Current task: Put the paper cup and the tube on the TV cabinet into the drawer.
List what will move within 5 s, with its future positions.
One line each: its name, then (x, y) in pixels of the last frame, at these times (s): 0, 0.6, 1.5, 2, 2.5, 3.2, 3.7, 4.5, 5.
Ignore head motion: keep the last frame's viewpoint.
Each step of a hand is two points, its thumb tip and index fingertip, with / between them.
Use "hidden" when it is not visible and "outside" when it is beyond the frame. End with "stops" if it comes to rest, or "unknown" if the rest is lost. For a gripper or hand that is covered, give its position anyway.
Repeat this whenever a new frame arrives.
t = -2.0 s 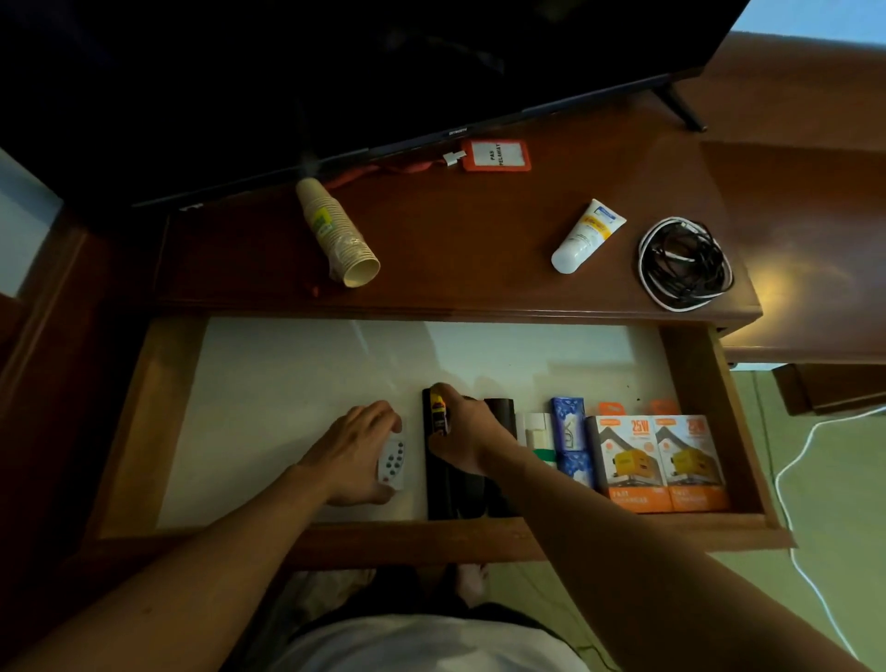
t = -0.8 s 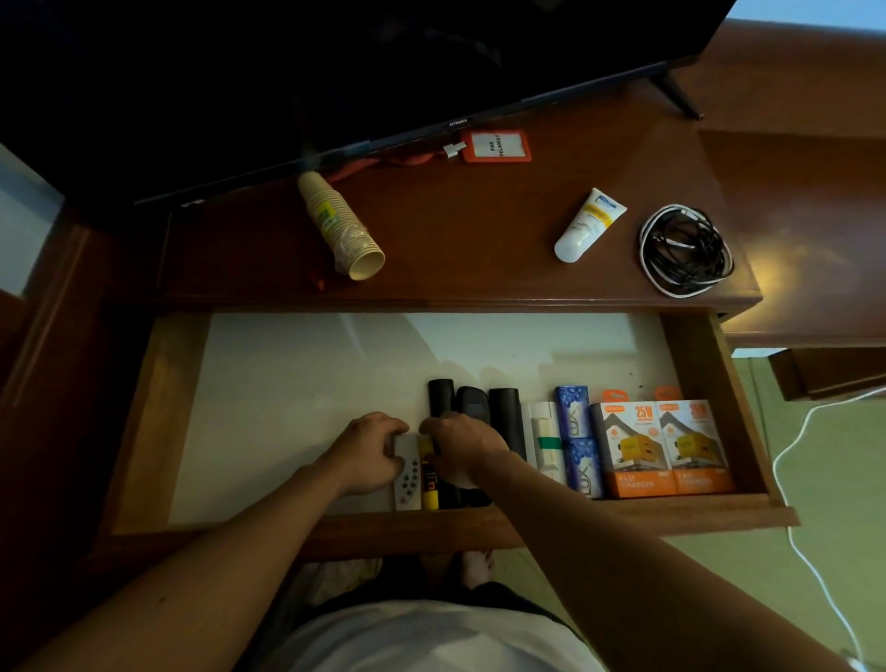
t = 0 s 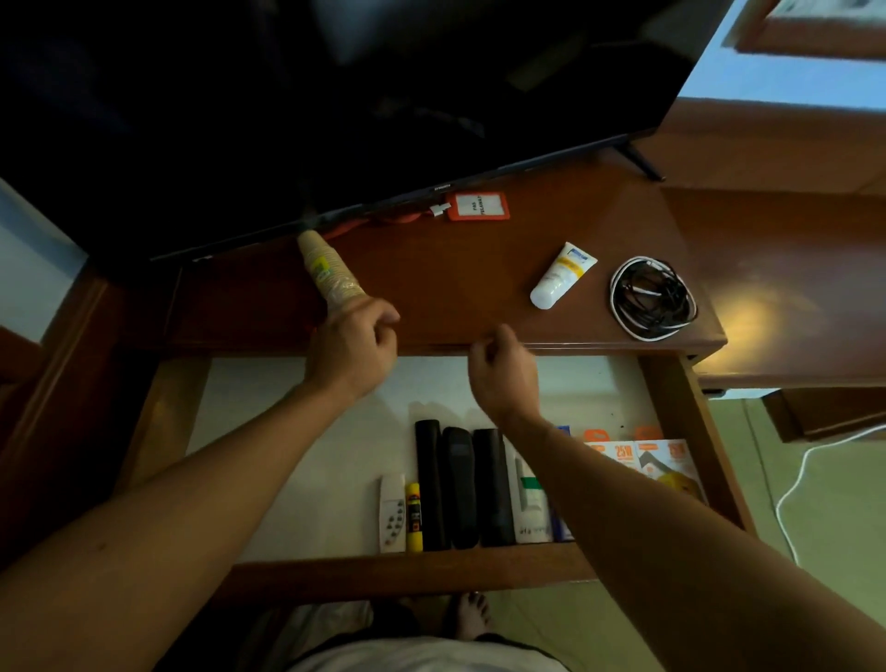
stack of paper cups: (332, 274) (337, 274) (409, 331) (343, 439) (326, 470) (327, 487) (327, 494) stops
white and yellow tube: (562, 276) (569, 263) (495, 336) (405, 443) (362, 475) (359, 500) (362, 503) (362, 505) (367, 509)
left hand: (385, 325)/(395, 317) (362, 283)/(318, 265) (425, 351)/(382, 318) (352, 467)/(320, 420) (330, 492)/(311, 448) (325, 464)/(307, 450) (329, 479)/(319, 466) stops
right hand: (479, 342)/(480, 351) (533, 279)/(553, 269) (483, 360)/(511, 331) (384, 474)/(412, 434) (347, 505)/(371, 487) (360, 485)/(373, 444) (364, 488)/(362, 460) (377, 498)/(367, 465) (371, 502)/(387, 453)

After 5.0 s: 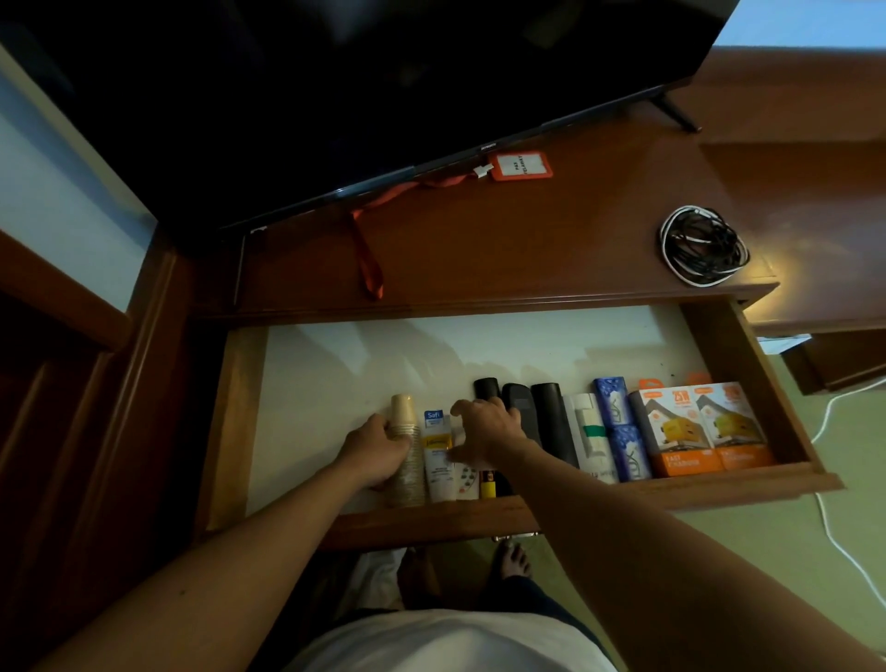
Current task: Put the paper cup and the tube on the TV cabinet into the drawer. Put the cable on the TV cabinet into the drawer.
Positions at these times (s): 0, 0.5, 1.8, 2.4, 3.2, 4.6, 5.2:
stack of paper cups: (406, 450) (408, 472) hidden hidden (416, 450) stops
coiled black and white cables: (703, 245) (703, 245) (688, 252) (663, 253) (569, 295) (563, 347) (561, 342)
left hand: (407, 436)/(395, 426) (425, 406)/(404, 385) (582, 258)/(560, 228) (579, 260)/(560, 230) (498, 283)/(478, 250) (509, 270)/(501, 241) (509, 272)/(501, 241)
right hand: (446, 454)/(453, 409) (469, 414)/(463, 388) (711, 241)/(735, 237) (705, 249)/(720, 239) (611, 285)/(610, 282) (582, 345)/(601, 340) (523, 359)/(555, 314)

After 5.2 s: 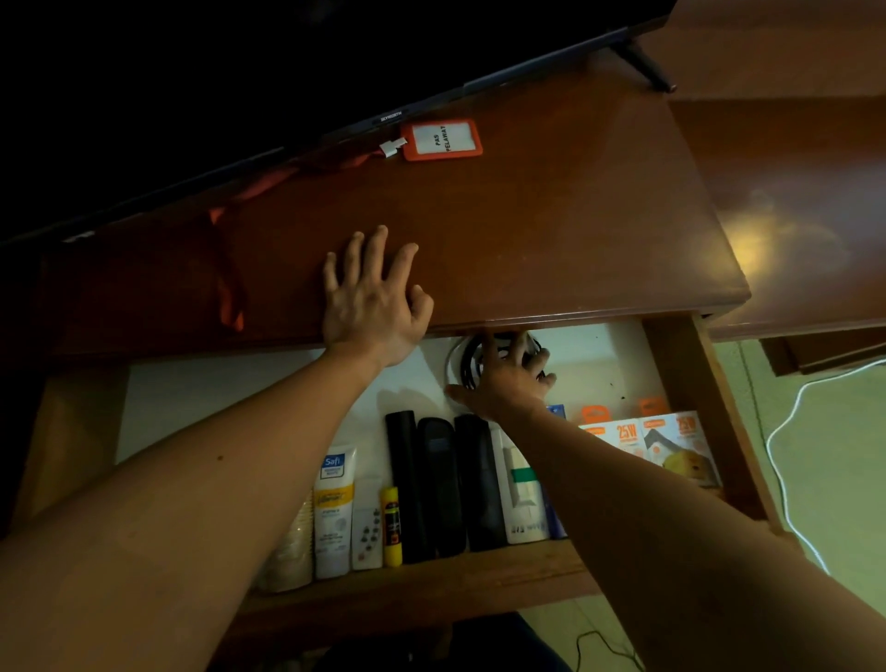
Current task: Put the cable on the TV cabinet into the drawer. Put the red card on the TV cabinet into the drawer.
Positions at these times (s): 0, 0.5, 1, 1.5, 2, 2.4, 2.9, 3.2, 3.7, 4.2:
red card holder with lanyard: (442, 139) (442, 139) (442, 139) (442, 139) (439, 137) (439, 183) (439, 253) (422, 300) (410, 243) (428, 300)
left hand: (414, 289)/(407, 246) (416, 285)/(406, 245) (372, 268)/(354, 223) (376, 270)/(360, 225) (376, 272)/(359, 227) (376, 272)/(358, 230) (363, 282)/(357, 252) (344, 303)/(351, 242) (375, 277)/(387, 303) (392, 290)/(395, 277)
right hand: (444, 387)/(488, 326) (475, 373)/(502, 336) (457, 285)/(463, 290) (424, 200)/(437, 161) (418, 186)/(433, 140) (427, 203)/(436, 194) (429, 264)/(448, 212) (428, 299)/(426, 282) (419, 246)/(426, 232) (432, 281)/(412, 265)

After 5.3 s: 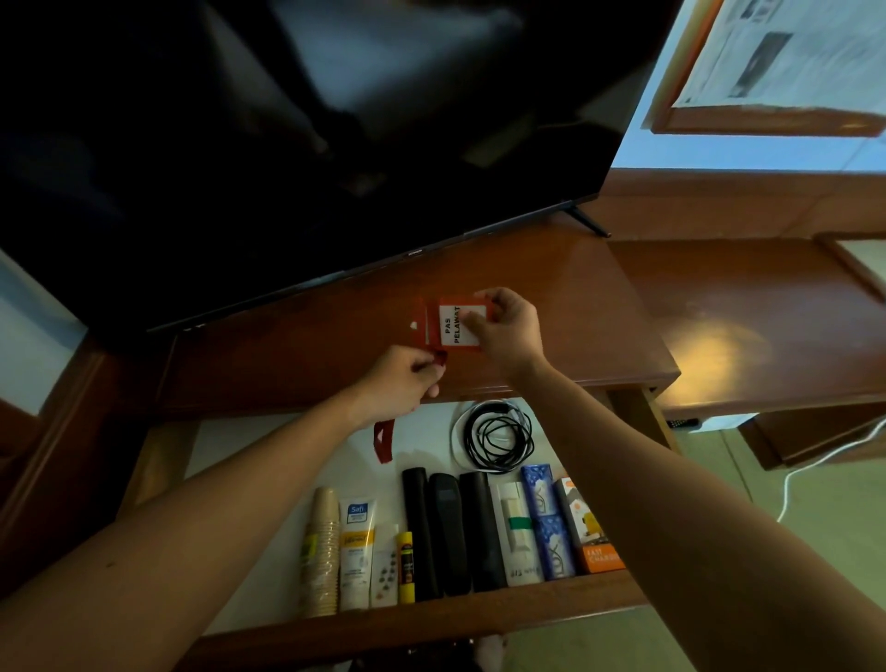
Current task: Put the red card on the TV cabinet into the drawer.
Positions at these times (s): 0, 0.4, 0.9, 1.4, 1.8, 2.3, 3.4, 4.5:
red card holder with lanyard: (458, 324) (440, 405) (432, 342) (437, 361) (437, 381) (444, 396) (388, 456) (351, 471)
left hand: (440, 366)/(449, 373) (432, 356)/(434, 349) (408, 366)/(416, 363) (432, 374)/(432, 385) (431, 378)/(418, 348) (436, 391)/(431, 381) (326, 373)/(313, 340) (326, 374)/(314, 343)
right hand: (465, 313)/(475, 302) (449, 378)/(439, 372) (448, 336)/(453, 332) (450, 351)/(457, 344) (443, 369)/(441, 365) (451, 366)/(435, 396) (394, 438)/(385, 432) (357, 459)/(355, 450)

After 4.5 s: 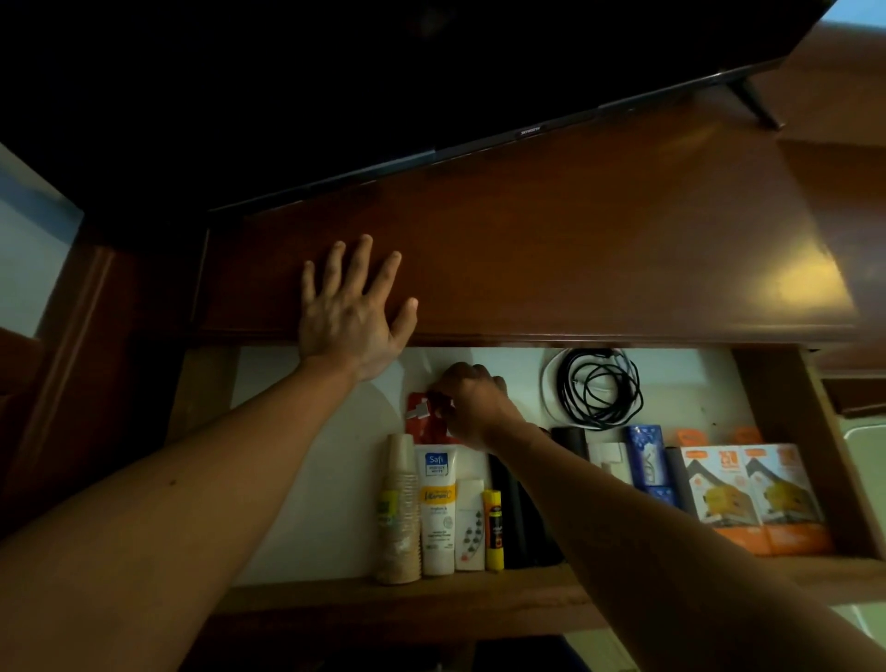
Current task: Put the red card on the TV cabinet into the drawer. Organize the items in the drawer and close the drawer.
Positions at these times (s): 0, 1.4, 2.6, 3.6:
red card holder with lanyard: (433, 418) (486, 478) (486, 478) hidden
wooden drawer: (507, 596) (528, 575) (522, 490) (510, 365)
left hand: (410, 301)/(390, 254) (501, 638)/(464, 539) (490, 522)/(442, 426) (480, 358)/(456, 264)
right hand: (435, 402)/(430, 388) (635, 640)/(629, 528) (606, 523)/(629, 427) (569, 362)/(595, 272)

